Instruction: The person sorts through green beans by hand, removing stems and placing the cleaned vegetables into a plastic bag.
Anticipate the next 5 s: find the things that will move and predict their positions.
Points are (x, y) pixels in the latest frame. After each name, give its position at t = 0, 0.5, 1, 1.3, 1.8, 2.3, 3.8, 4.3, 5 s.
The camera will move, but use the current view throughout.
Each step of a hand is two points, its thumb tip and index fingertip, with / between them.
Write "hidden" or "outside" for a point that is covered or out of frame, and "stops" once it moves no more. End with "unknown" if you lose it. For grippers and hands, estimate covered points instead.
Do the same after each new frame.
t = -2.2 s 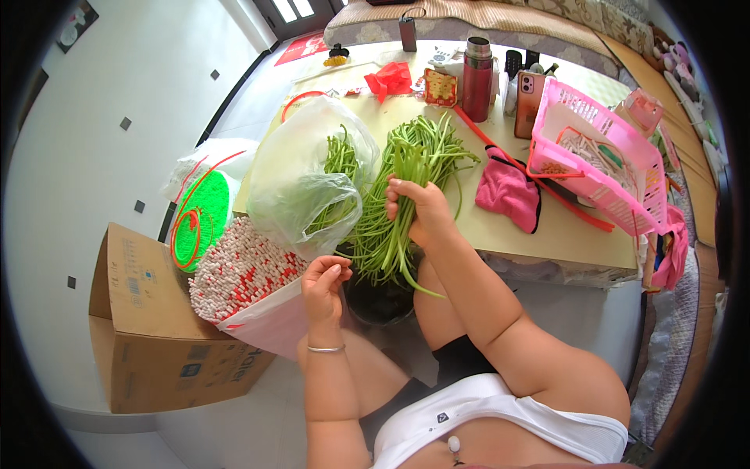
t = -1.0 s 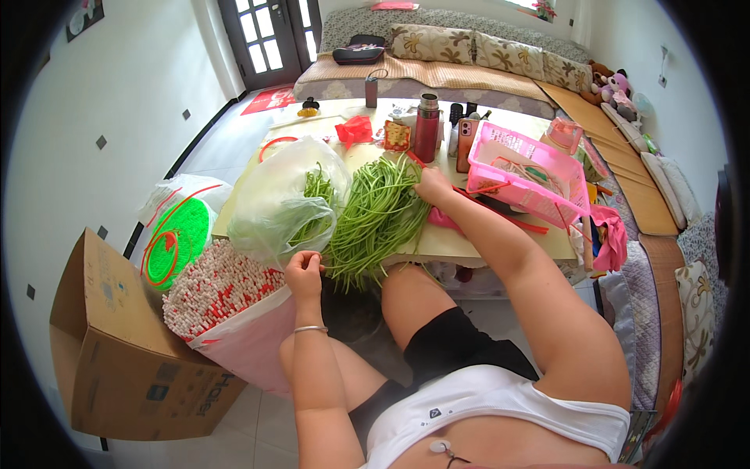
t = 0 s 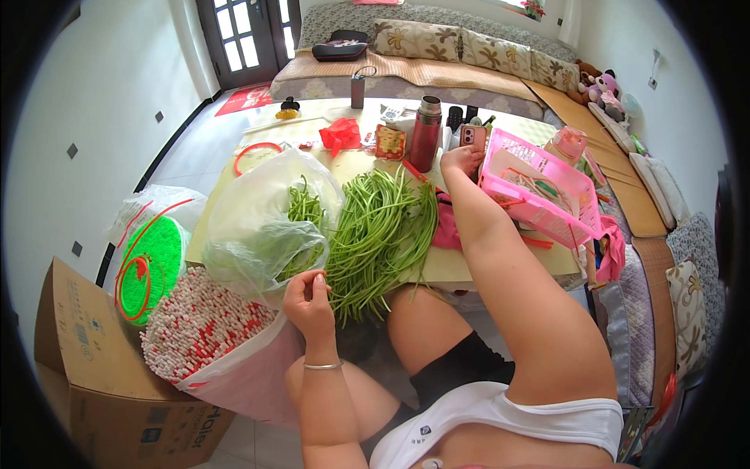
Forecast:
smartphone in a copper-pink case: (471, 148) (467, 146) (457, 144) (439, 144) (419, 155) (421, 161) (465, 157) stops
translucent plastic bag of beans: (272, 220) (272, 220) (272, 220) (272, 220) (272, 220) (272, 220) (264, 226) (269, 242) (301, 205)
left hand: (320, 276)/(323, 274) (306, 279)/(309, 277) (314, 270)/(318, 269) (314, 270)/(318, 270) (313, 273)/(316, 272) (313, 272)/(317, 271) (300, 278)/(287, 259) (241, 298)/(205, 296) (332, 266)/(331, 240)
right hand: (468, 149)/(482, 148) (471, 142)/(489, 138) (451, 150)/(473, 131) (430, 152)/(452, 123) (426, 166)/(425, 123) (429, 175)/(425, 125) (412, 143)/(416, 125) (292, 303)/(274, 276) (326, 233)/(316, 225)

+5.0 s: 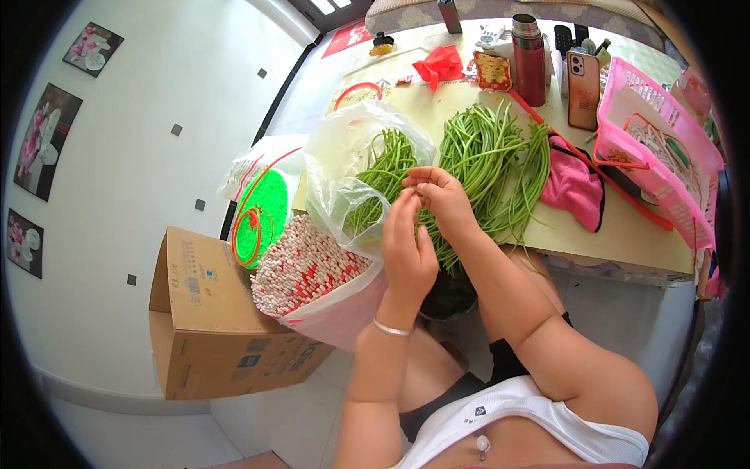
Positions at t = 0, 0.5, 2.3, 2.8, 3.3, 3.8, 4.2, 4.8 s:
small handful of green beans: hidden (377, 183) (397, 187) (396, 199) (383, 197) (411, 192) (403, 186) (396, 177)
left hand: (416, 224)/(414, 197) (378, 194)/(367, 187) (394, 204)/(390, 196) (376, 200)/(374, 197) (367, 190)/(367, 188) (376, 194)/(378, 192) (393, 192)/(394, 193) (398, 189)/(390, 187)
right hand: (419, 182)/(410, 173) (429, 168)/(423, 161) (402, 196)/(393, 195) (397, 198)/(390, 202) (385, 217)/(380, 212) (403, 200)/(401, 190) (401, 198)/(394, 199) (394, 206)/(389, 200)

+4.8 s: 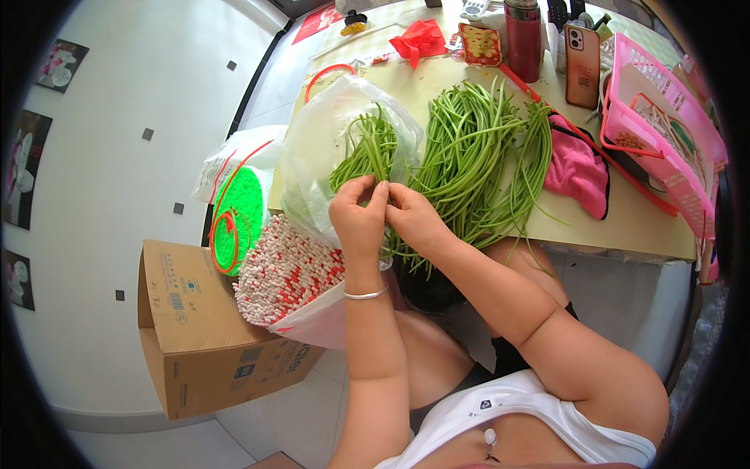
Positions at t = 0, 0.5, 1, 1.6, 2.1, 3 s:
pink cloth with black trim: (578, 168) (578, 168) (584, 167) (583, 188) (595, 208) (595, 208)
left hand: (382, 182)/(372, 179) (378, 171)/(358, 159) (363, 207)/(354, 193) (421, 280)/(418, 264) (387, 362)/(398, 333) (429, 393)/(441, 362)
right hand: (378, 201)/(372, 193) (387, 201)/(392, 165) (561, 181)/(555, 160) (582, 218)/(583, 183) (595, 241)/(591, 205) (608, 236)/(595, 206)

